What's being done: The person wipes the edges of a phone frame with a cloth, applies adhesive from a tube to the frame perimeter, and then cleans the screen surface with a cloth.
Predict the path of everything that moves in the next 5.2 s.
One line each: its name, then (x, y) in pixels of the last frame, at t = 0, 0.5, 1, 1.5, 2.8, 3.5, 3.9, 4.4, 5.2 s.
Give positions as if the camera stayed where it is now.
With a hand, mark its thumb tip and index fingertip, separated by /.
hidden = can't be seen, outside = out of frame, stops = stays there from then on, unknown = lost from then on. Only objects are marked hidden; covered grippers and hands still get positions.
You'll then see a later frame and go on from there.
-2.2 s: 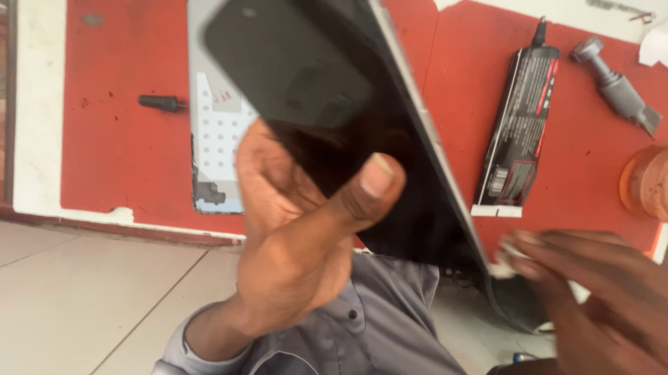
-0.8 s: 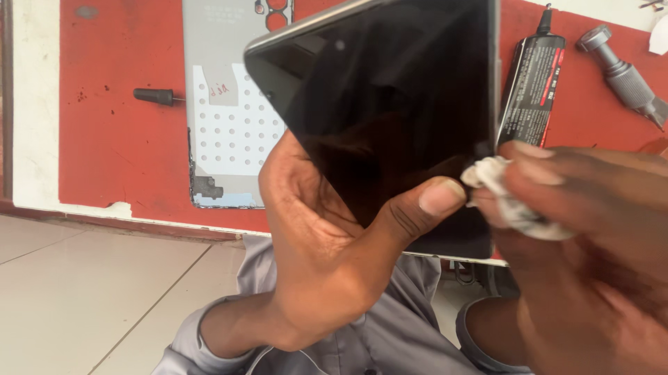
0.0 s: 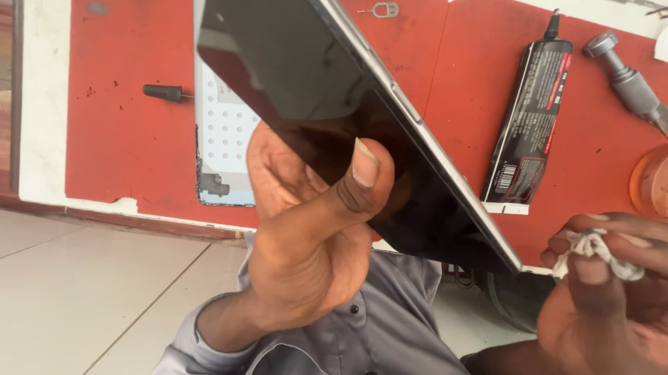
black-screen smartphone: (350, 125) (381, 144) (357, 138) (334, 129) (365, 140) (454, 214) (414, 166) (405, 158) (363, 136)
crumpled stained white cloth: (595, 253) (585, 296) (536, 250) (535, 241) (514, 248) (530, 278) (557, 255) (482, 271) (531, 255)
left hand: (372, 167)/(343, 116) (383, 159)/(353, 163) (390, 169)/(363, 172) (391, 204)/(350, 168) (460, 222)/(408, 154) (464, 253)/(452, 206) (450, 236)/(422, 151) (458, 238)/(413, 152) (425, 214)/(390, 106)
right hand: (588, 266)/(606, 258) (550, 282)/(585, 257) (473, 271)/(530, 229) (493, 249)/(504, 227) (534, 255)/(537, 247) (505, 254)/(541, 253) (557, 265)/(589, 249) (484, 262)/(511, 251) (486, 276)/(501, 260)

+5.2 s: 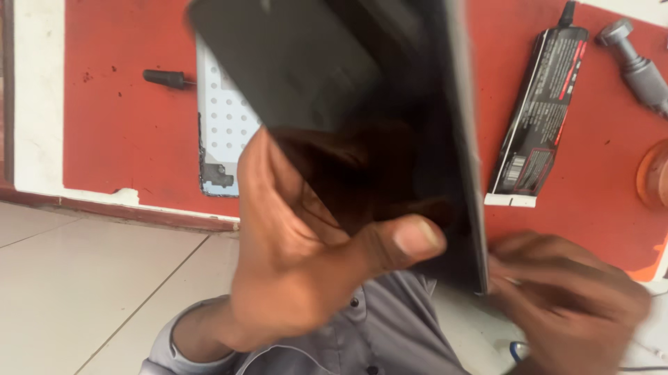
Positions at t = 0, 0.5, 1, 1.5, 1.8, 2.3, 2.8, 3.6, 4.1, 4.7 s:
black-screen smartphone: (371, 135) (410, 149) (403, 140) (447, 171) (390, 149) (429, 159) (506, 226) (433, 185) (459, 215) (462, 197)
crumpled stained white cloth: (535, 257) (562, 248) (492, 264) (512, 230) (509, 286) (524, 258) (585, 257) (489, 251) (577, 228) (537, 232)
left hand: (435, 218)/(398, 104) (459, 198)/(420, 99) (453, 202)/(410, 115) (472, 257)/(447, 181) (438, 223)/(404, 136) (470, 228)/(429, 146) (480, 262)/(478, 228) (464, 265)/(465, 208) (494, 278)/(464, 185) (482, 267)/(465, 192)
right hand: (488, 277)/(504, 261) (600, 273)/(602, 260) (495, 264)/(519, 255) (496, 244)/(538, 223) (481, 295)/(494, 268) (553, 270)/(563, 263) (590, 260)/(599, 246) (518, 243)/(537, 238) (601, 248)/(618, 240) (528, 228)/(564, 230)

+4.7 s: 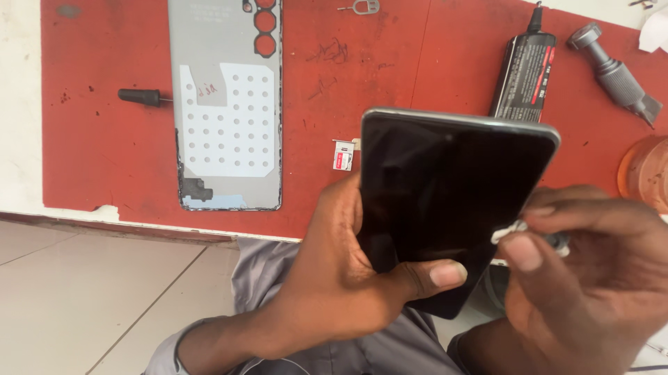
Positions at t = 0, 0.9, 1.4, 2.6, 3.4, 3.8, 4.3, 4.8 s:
black-screen smartphone: (444, 203) (424, 216) (419, 190) (414, 209) (423, 225) (414, 214) (409, 202) (416, 207)
crumpled stained white cloth: (522, 234) (578, 275) (548, 239) hidden (495, 147) (467, 201) (452, 204) (417, 268)
left hand: (465, 273)/(447, 198) (449, 277)/(434, 194) (438, 243)/(424, 141) (332, 142)/(442, 129) (367, 152)/(448, 132) (351, 144)/(446, 148) (377, 211)/(380, 140) (368, 208)/(382, 148)
right hand: (513, 231)/(548, 231) (608, 287)/(617, 264) (576, 255)/(584, 244) (539, 268)/(585, 225) (486, 210)/(504, 186) (472, 249)/(442, 203) (447, 238)/(449, 217) (443, 313)/(424, 286)

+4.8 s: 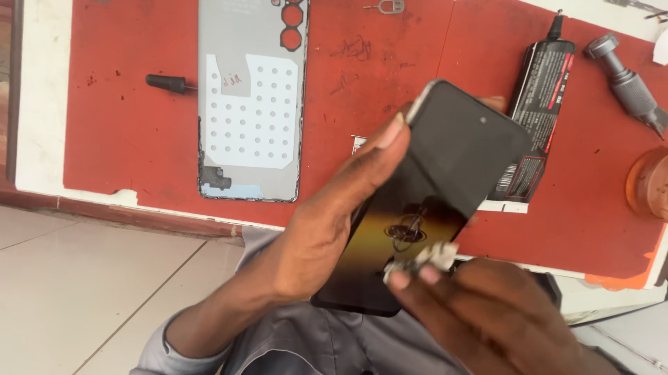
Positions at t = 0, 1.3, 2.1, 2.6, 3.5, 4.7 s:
black-screen smartphone: (426, 200) (420, 238) (426, 211) (419, 215) (405, 177) (436, 150)
crumpled stained white cloth: (423, 262) (493, 123) (430, 227) (516, 173) (473, 158) (444, 187)
left hand: (378, 200)/(394, 142) (391, 225)/(435, 145) (385, 143)/(446, 126) (369, 128)/(458, 140) (315, 123)/(379, 93) (353, 86)/(457, 104)
right hand: (447, 308)/(429, 280) (484, 163)/(483, 143) (418, 250)/(407, 231) (449, 206)/(450, 184) (456, 193)/(466, 190) (424, 191)/(430, 179)

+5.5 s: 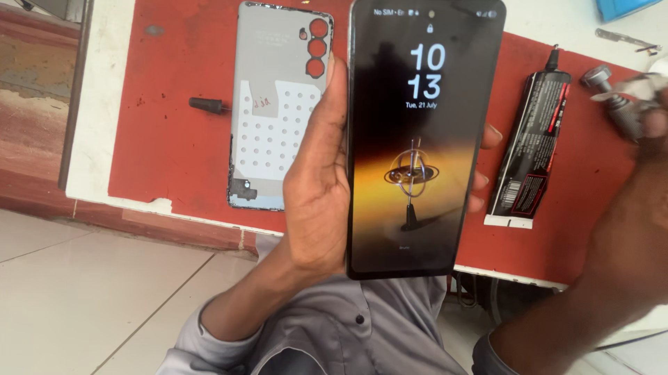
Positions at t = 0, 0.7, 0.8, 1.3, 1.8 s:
black-screen smartphone: (417, 141) (438, 159) (438, 162) (398, 178) (511, 188)
crumpled stained white cloth: (631, 96) (614, 83) (614, 83) (614, 83) hidden
black adhesive tube: (529, 146) (529, 146) (529, 146) (593, 97) (606, 66)
left hand: (324, 79)/(442, 103) (337, 80)/(452, 70) (342, 93)/(460, 82) (304, 113)/(418, 63) (488, 281)/(416, 55)
right hand: (644, 139)/(641, 116) (522, 183)/(580, 145) (498, 184)/(573, 134) (577, 139)/(633, 103) (479, 261)/(525, 184)

